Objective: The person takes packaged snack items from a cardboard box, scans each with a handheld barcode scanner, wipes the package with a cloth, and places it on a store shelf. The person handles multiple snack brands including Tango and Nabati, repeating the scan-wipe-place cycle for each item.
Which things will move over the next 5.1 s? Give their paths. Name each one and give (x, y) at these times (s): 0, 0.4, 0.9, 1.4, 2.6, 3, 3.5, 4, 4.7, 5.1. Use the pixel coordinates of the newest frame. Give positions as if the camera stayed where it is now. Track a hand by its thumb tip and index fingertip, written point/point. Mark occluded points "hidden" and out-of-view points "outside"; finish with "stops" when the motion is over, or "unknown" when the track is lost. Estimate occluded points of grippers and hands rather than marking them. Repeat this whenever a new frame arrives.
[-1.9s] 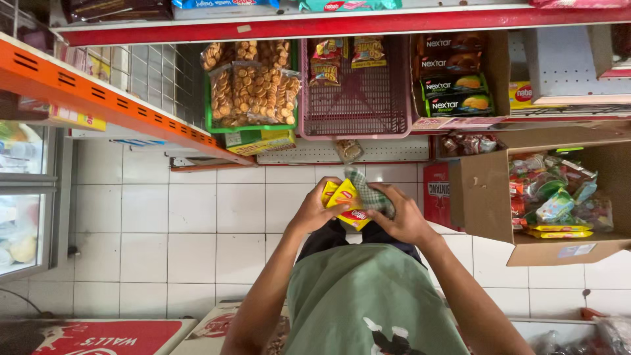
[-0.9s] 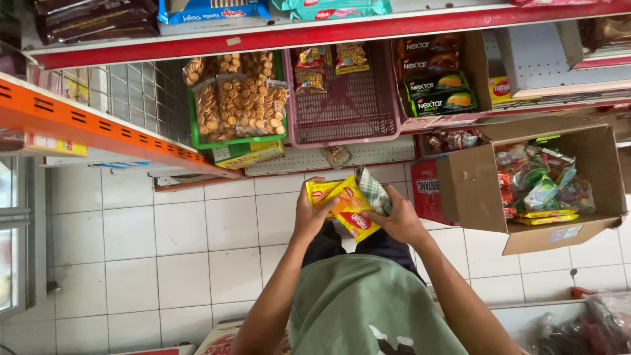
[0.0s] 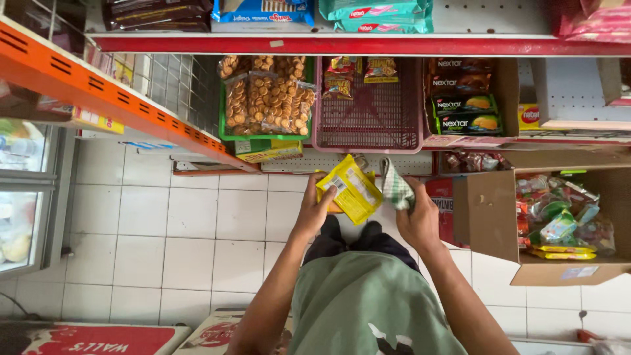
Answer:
green checkered cloth: (396, 186) (406, 177) (474, 161) (407, 186) (477, 171) (546, 170) (612, 151) (564, 82) outside outside
yellow Nabati wafer pack: (332, 202) (370, 164) (446, 159) (407, 157) (473, 173) (568, 132) (628, 110) outside hidden hidden
yellow Nabati wafer pack: (351, 189) (372, 194) (362, 180) (375, 171) (411, 163) (402, 179) (463, 175) (438, 124) (415, 17) (396, 7)
left hand: (335, 187)/(331, 177) (367, 190)/(356, 175) (347, 173)/(348, 162) (384, 166)/(384, 156) (435, 172)/(426, 150) (413, 159)/(403, 157) (482, 157)/(477, 129) (456, 118)/(449, 56) (447, 17)/outside outside
right hand: (399, 202)/(402, 177) (400, 194)/(403, 173) (456, 175)/(469, 167) (417, 209)/(415, 172) (461, 181)/(477, 150) (549, 148)/(549, 145) (571, 149)/(620, 120) (523, 85)/(550, 53) outside outside

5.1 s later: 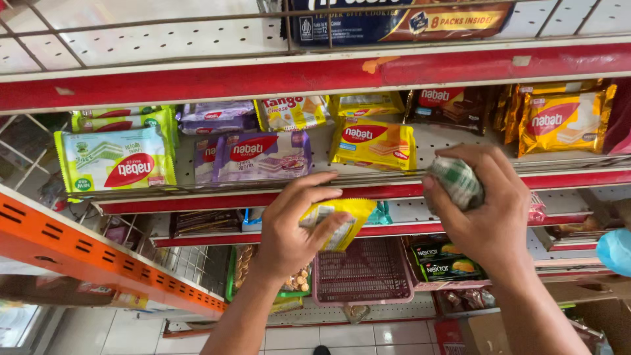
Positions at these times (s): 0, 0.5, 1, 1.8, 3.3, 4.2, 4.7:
green checkered cloth: (456, 181) (446, 257) (453, 252) (438, 174) (417, 185) (406, 183) (531, 280)
yellow Nabati wafer pack: (337, 221) (376, 240) (397, 258) (387, 140) (387, 126) (378, 120) (404, 121)
left hand: (352, 217)/(336, 190) (391, 286)/(397, 295) (367, 225)/(374, 199) (358, 161)/(346, 155) (384, 196)/(359, 151) (379, 192)/(349, 165) (513, 301)/(531, 269)
right hand: (430, 183)/(446, 158) (434, 257)/(417, 205) (435, 268)/(426, 248) (414, 176)/(438, 134) (396, 191)/(428, 156) (386, 190)/(414, 169) (513, 278)/(536, 258)

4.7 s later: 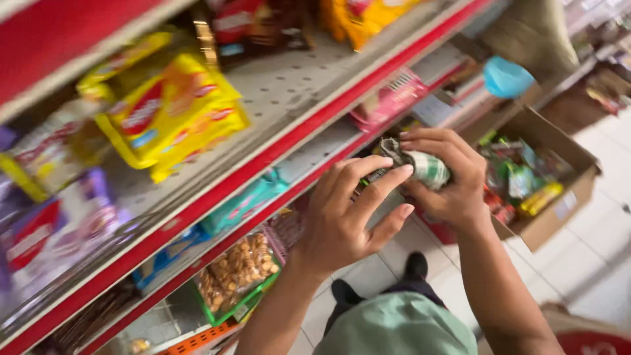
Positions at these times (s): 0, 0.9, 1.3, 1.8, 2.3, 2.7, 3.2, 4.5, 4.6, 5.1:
green checkered cloth: (419, 166) (529, 225) (549, 236) (553, 235) (543, 207) (530, 188) (494, 175) (519, 175) (508, 171) (502, 171)
pair of yellow Nabati wafer packs: (541, 198) (541, 198) (541, 198) (539, 191) (506, 194) (472, 197) (470, 208) (485, 180) (475, 176) (472, 175)
left hand: (407, 210)/(401, 172) (493, 245)/(501, 215) (479, 248)/(480, 227) (480, 244)/(481, 226) (479, 199)/(460, 188) (464, 201)/(459, 195) (472, 205)/(469, 199) (484, 188)/(478, 175) (475, 186)/(467, 174) (468, 183)/(465, 176)
right hand: (405, 172)/(411, 142) (527, 206)/(555, 188) (516, 207)/(529, 201) (514, 206)/(533, 200) (533, 200)/(539, 191) (523, 180)/(533, 175) (492, 193)/(490, 171) (507, 184)/(522, 163) (507, 195)/(506, 168) (512, 191)/(506, 164)

